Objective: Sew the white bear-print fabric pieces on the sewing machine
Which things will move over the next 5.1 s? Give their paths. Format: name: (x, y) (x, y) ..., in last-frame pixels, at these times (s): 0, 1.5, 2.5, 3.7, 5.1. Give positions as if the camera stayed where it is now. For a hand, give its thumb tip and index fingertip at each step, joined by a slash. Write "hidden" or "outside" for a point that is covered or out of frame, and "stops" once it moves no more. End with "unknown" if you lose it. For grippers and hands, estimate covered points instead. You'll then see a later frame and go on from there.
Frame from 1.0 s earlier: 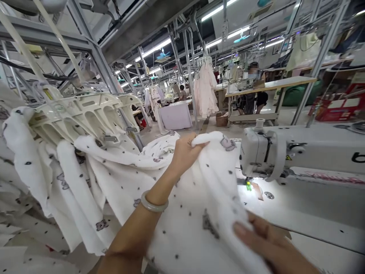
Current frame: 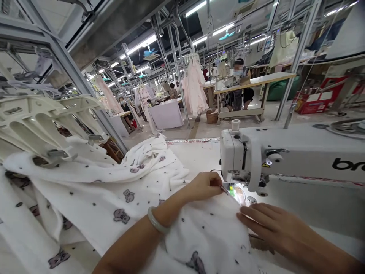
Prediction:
white bear-print fabric piece: (171, 209) (174, 206) (175, 205) (179, 211) (175, 207)
left hand: (221, 191)/(222, 190) (227, 202)/(225, 199) (225, 189)/(223, 192) (225, 229)/(240, 225) (220, 220)/(229, 213)
right hand: (249, 229)/(237, 218) (246, 220)/(229, 209) (245, 215)/(230, 202) outside (256, 251)/(233, 248)

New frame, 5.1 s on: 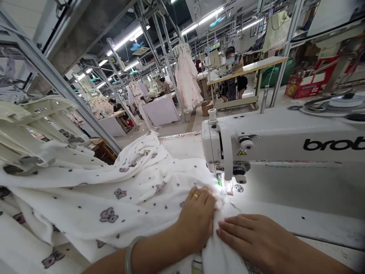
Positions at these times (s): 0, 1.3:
left hand: (207, 209)/(216, 202) (218, 186)/(205, 197)
right hand: (236, 236)/(216, 235) (231, 210)/(232, 216)

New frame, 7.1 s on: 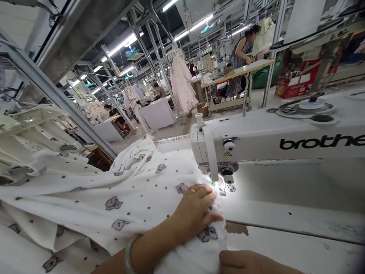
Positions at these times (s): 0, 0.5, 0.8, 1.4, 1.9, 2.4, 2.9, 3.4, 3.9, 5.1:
white bear-print fabric piece: (160, 198) (160, 196) (161, 196) (160, 192) (163, 191) (163, 189) (160, 193) (159, 191) (160, 192) (158, 186)
left hand: (223, 216)/(219, 197) (216, 203)/(217, 191) (211, 203)/(217, 202) (206, 209)/(218, 202) (206, 191)/(208, 196) (205, 185)/(205, 192) (204, 197)/(210, 199) (214, 198)/(211, 206) (209, 207)/(214, 205) (211, 198)/(214, 195)

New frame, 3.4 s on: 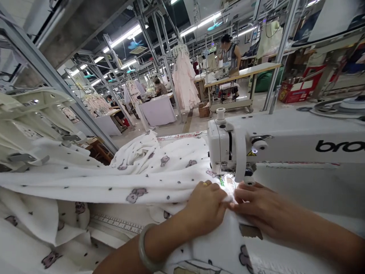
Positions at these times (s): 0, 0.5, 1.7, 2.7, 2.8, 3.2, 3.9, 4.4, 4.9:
white bear-print fabric piece: (165, 189) (167, 190) (165, 184) (167, 184) (165, 182) (164, 183) (163, 181) (162, 181) (163, 177)
left hand: (226, 199)/(222, 207) (219, 208)/(224, 205) (220, 199)/(223, 196) (222, 208)/(223, 209) (218, 202)/(221, 201) (215, 208)/(219, 212) (220, 205)/(220, 208) (224, 211)/(224, 212) (215, 197)/(221, 190)
right hand: (238, 210)/(232, 216) (239, 214)/(233, 221) (237, 195)/(227, 197) (233, 222)/(239, 232) (231, 217)/(235, 224) (238, 227)/(237, 233) (235, 219)/(241, 227) (239, 214)/(234, 217) (236, 203)/(227, 198)

